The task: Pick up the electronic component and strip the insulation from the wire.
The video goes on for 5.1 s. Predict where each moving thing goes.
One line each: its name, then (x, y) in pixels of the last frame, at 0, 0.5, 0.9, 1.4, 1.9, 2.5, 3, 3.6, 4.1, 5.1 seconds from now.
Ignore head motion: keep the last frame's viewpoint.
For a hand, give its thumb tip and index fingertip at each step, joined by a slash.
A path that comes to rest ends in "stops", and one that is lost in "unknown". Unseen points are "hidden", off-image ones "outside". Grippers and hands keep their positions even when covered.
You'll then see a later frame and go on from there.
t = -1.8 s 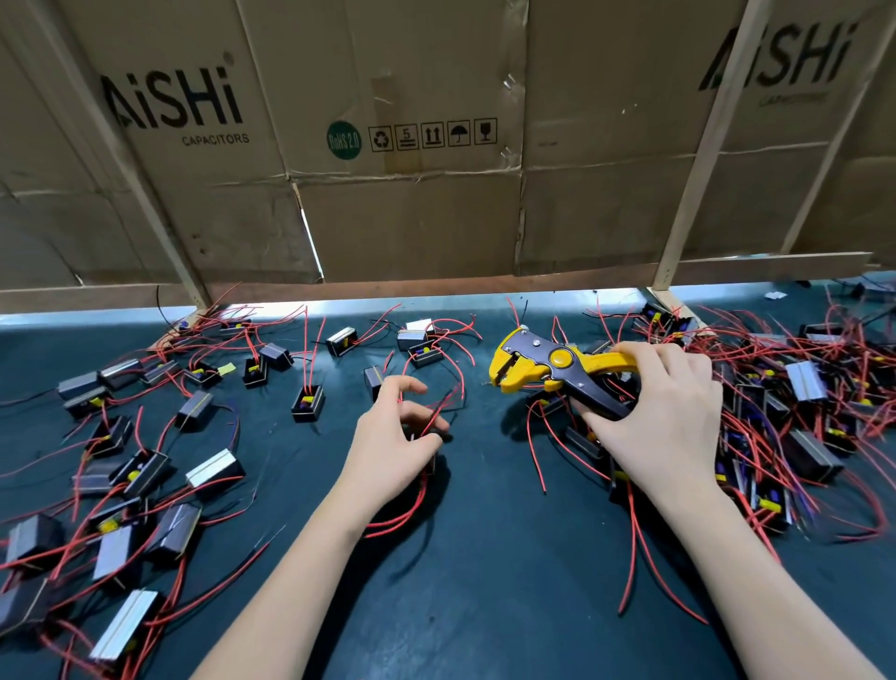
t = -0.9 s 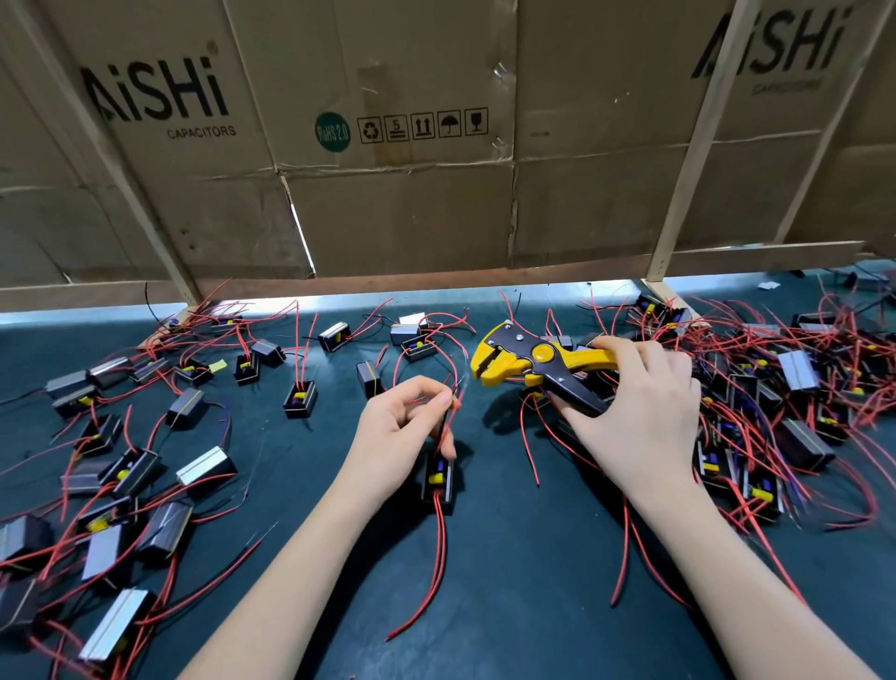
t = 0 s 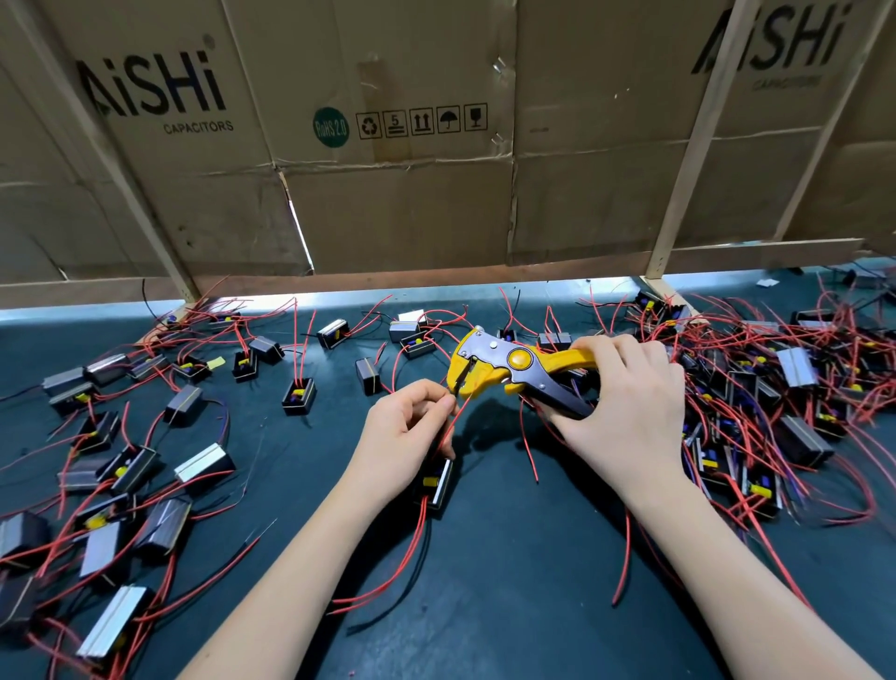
yellow and black wire stripper: (521, 367) (514, 369) (524, 368) (522, 373) (544, 364) (527, 372) (527, 373) (518, 374) (535, 368) (548, 360)
black component with red wires: (437, 482) (430, 482) (426, 485) (425, 483) (421, 478) stops
left hand: (447, 400)/(453, 419) (445, 407)/(445, 426) (451, 407)/(451, 428) (450, 405)/(451, 428) (462, 417)/(461, 436) (454, 411)/(450, 431) (454, 409)/(450, 428) (447, 408)/(446, 424) (454, 410)/(448, 429) (456, 431)/(429, 440)
right hand: (537, 384)/(579, 354) (534, 392)/(577, 365) (543, 385)/(591, 364) (544, 386)/(588, 383) (560, 390)/(605, 353) (541, 390)/(586, 364) (542, 396)/(585, 362) (552, 396)/(592, 387) (562, 396)/(600, 357) (567, 384)/(610, 348)

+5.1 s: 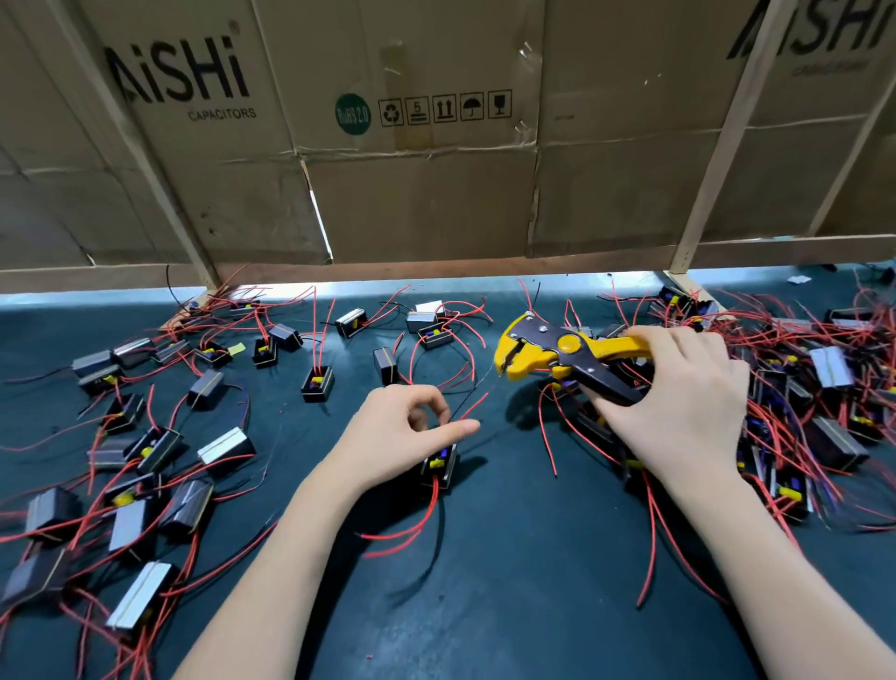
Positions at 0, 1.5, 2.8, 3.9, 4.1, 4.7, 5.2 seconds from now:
yellow and black wire stripper: (568, 353) (574, 347) (566, 350) (592, 316) (582, 322) (611, 308) (579, 334)
black component with red wires: (440, 464) (569, 458) stops
black component with blue and brown wires: (227, 451) (411, 367) (445, 434) (465, 437) (460, 434) (442, 469) (433, 472)
left hand: (474, 423)/(447, 430) (416, 377)/(420, 347) (473, 431)/(468, 432) (480, 420)/(484, 423) (470, 390)/(482, 410) (465, 384)/(462, 393) (472, 388)/(474, 390)
right hand: (588, 378)/(633, 343) (593, 386)/(635, 338) (583, 382)/(625, 325) (580, 352)/(632, 327) (577, 355)/(629, 322) (599, 347)/(642, 329) (580, 369)/(635, 342)

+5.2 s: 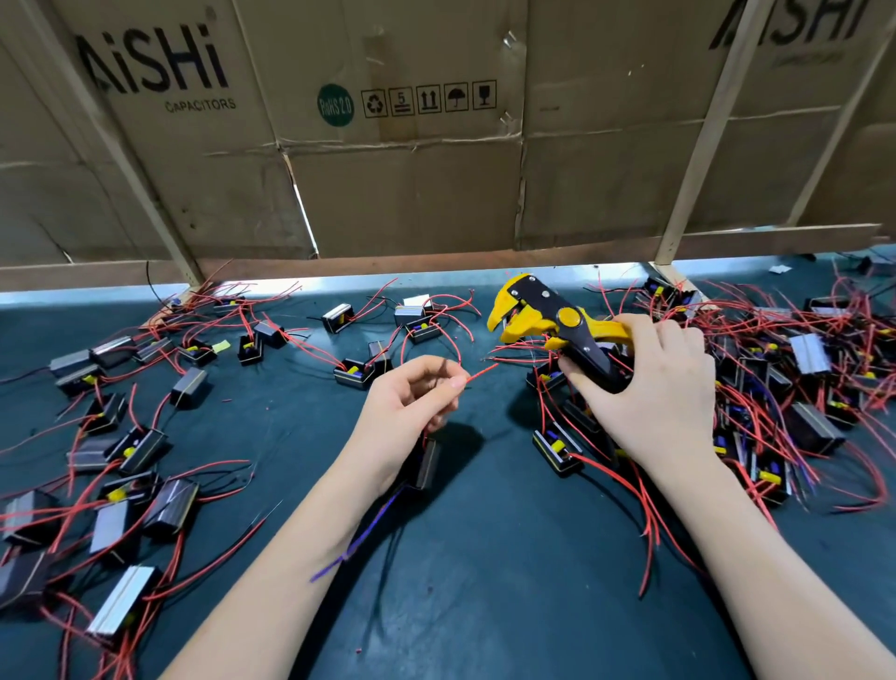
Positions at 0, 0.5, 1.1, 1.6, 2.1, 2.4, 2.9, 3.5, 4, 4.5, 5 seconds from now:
yellow and black wire stripper: (566, 325) (543, 344) (559, 329) (550, 337) (546, 342) (547, 342) (555, 338) (561, 336) (545, 348) (540, 349) (535, 351)
black component with blue and brown wires: (420, 464) (422, 463) (424, 468) (442, 478) (425, 481) (425, 484) (418, 484) (418, 481) stops
left hand: (460, 381)/(462, 383) (450, 360)/(461, 380) (404, 334)/(438, 370) (439, 362)/(467, 386) (451, 371)/(459, 372) (455, 378)/(468, 371) (466, 389)/(460, 386) (446, 376)/(454, 380) stops
right hand: (567, 360)/(620, 332) (552, 372)/(601, 340) (569, 362)/(618, 323) (564, 369)/(608, 327) (562, 375)/(604, 330) (565, 377)/(606, 332) (569, 368)/(613, 331) (576, 369)/(623, 330) (562, 374)/(611, 342) (552, 373)/(605, 334) (547, 376)/(596, 354)

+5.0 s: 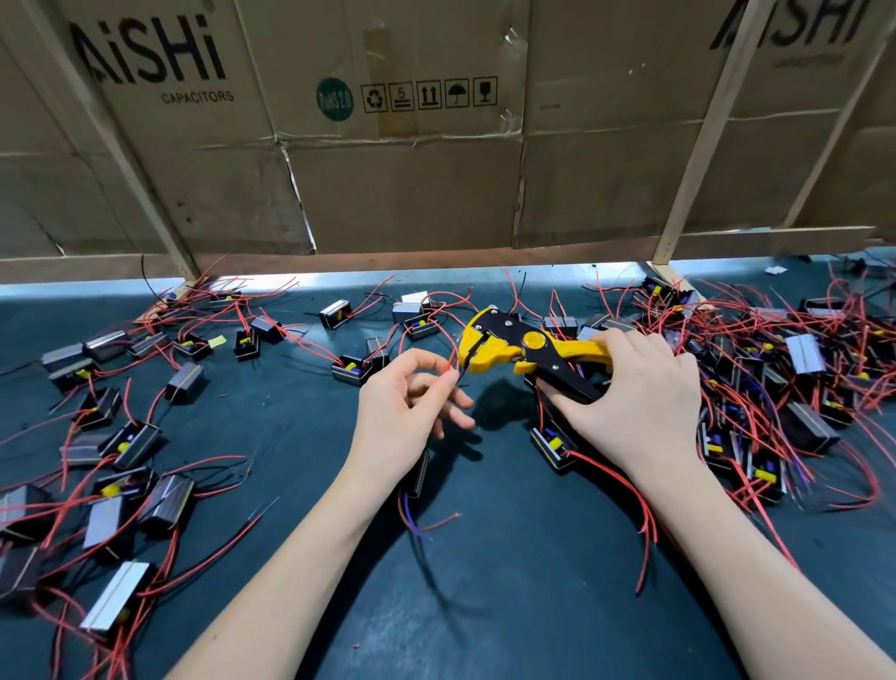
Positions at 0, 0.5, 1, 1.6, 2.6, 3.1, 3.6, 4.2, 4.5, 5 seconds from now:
yellow and black wire stripper: (533, 349) (540, 347) (542, 345) (553, 334) (573, 331) (573, 331) (566, 334) stops
black component with blue and brown wires: (413, 474) (413, 476) (414, 482) (422, 477) (526, 485) stops
black component with red and black wires: (185, 381) (185, 381) (185, 381) (185, 381) (208, 378) (421, 414) (427, 430) (419, 412) (403, 413) (410, 404)
left hand: (451, 374)/(450, 380) (456, 378)/(455, 383) (465, 388)/(464, 395) (483, 418)/(453, 410) (225, 393)/(192, 390) (418, 440)/(413, 432) (447, 392)/(448, 380) (383, 395)/(403, 361) (422, 426)/(438, 422) (385, 413)/(428, 390)
right hand: (545, 374)/(594, 352) (552, 373)/(606, 362) (552, 368)/(606, 345) (568, 360)/(623, 336) (584, 370)/(635, 328) (583, 371)/(633, 328) stops

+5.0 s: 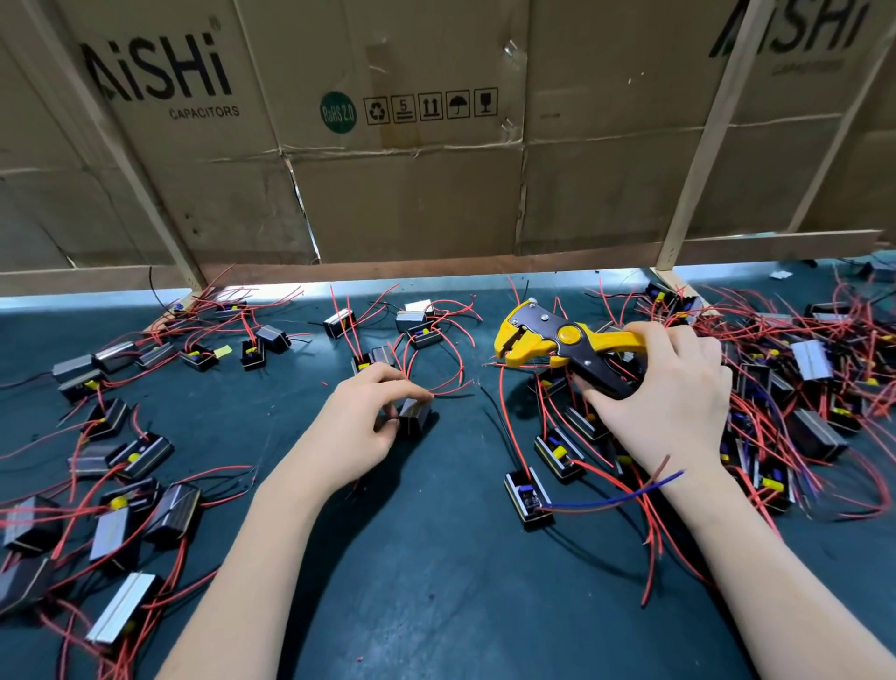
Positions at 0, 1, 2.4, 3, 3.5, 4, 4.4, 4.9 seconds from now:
yellow and black wire stripper: (568, 342) (566, 344) (549, 343) (551, 347) (566, 314) (700, 281) (626, 303) (619, 294)
black component with blue and brown wires: (528, 498) (527, 497) (529, 509) (530, 510) (504, 486) hidden hidden hidden
black component with red and black wires: (413, 414) (452, 435) (443, 459) (443, 461) (416, 443) (419, 445) stops
left hand: (388, 422)/(431, 399) (456, 437)/(465, 423) (467, 400)/(462, 437) (469, 400)/(462, 438) (419, 375)/(422, 411) (429, 376)/(429, 417) (432, 379)/(430, 419) (437, 382)/(439, 418)
right hand: (581, 380)/(630, 338) (579, 380)/(626, 340) (569, 373)/(612, 334) (571, 370)/(614, 344) (580, 348)/(642, 309) (664, 328)/(693, 333) (625, 338)/(692, 304) (603, 337)/(641, 310)

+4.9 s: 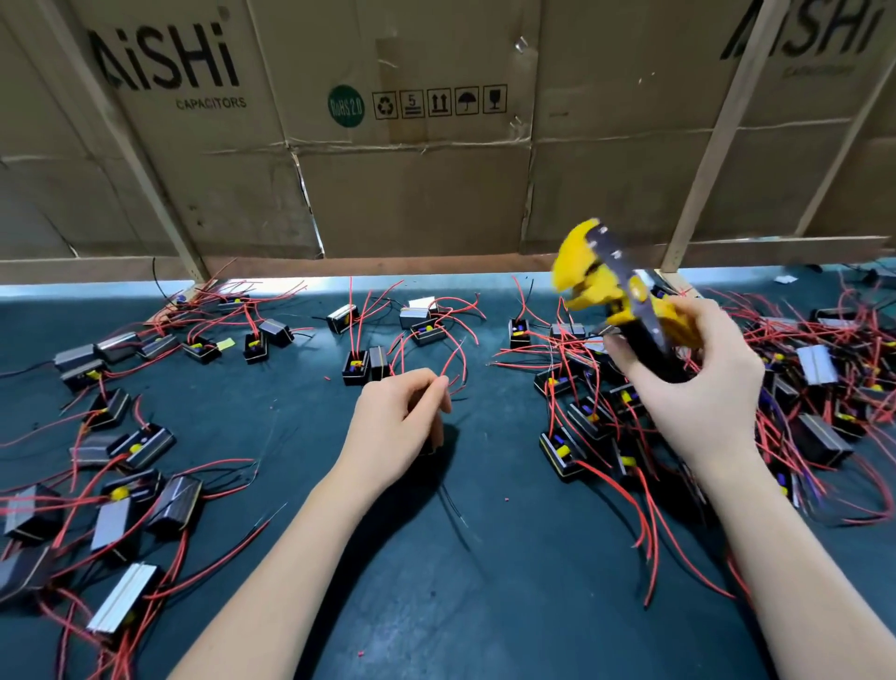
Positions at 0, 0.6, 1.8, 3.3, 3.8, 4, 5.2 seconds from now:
yellow and black wire stripper: (627, 294) (553, 344) (545, 353) (568, 343) (571, 341) (575, 335) (560, 350)
left hand: (441, 379)/(442, 415) (460, 392)/(456, 419) (465, 393)/(456, 424) (468, 464)/(463, 454) (455, 416)/(449, 420) (451, 404)/(446, 412) (449, 392)/(449, 397)
right hand: (610, 337)/(649, 311) (564, 372)/(618, 340) (559, 380)/(611, 369) (581, 373)/(636, 335) (580, 375)/(635, 340) (578, 366)/(641, 340) (566, 375)/(624, 360)

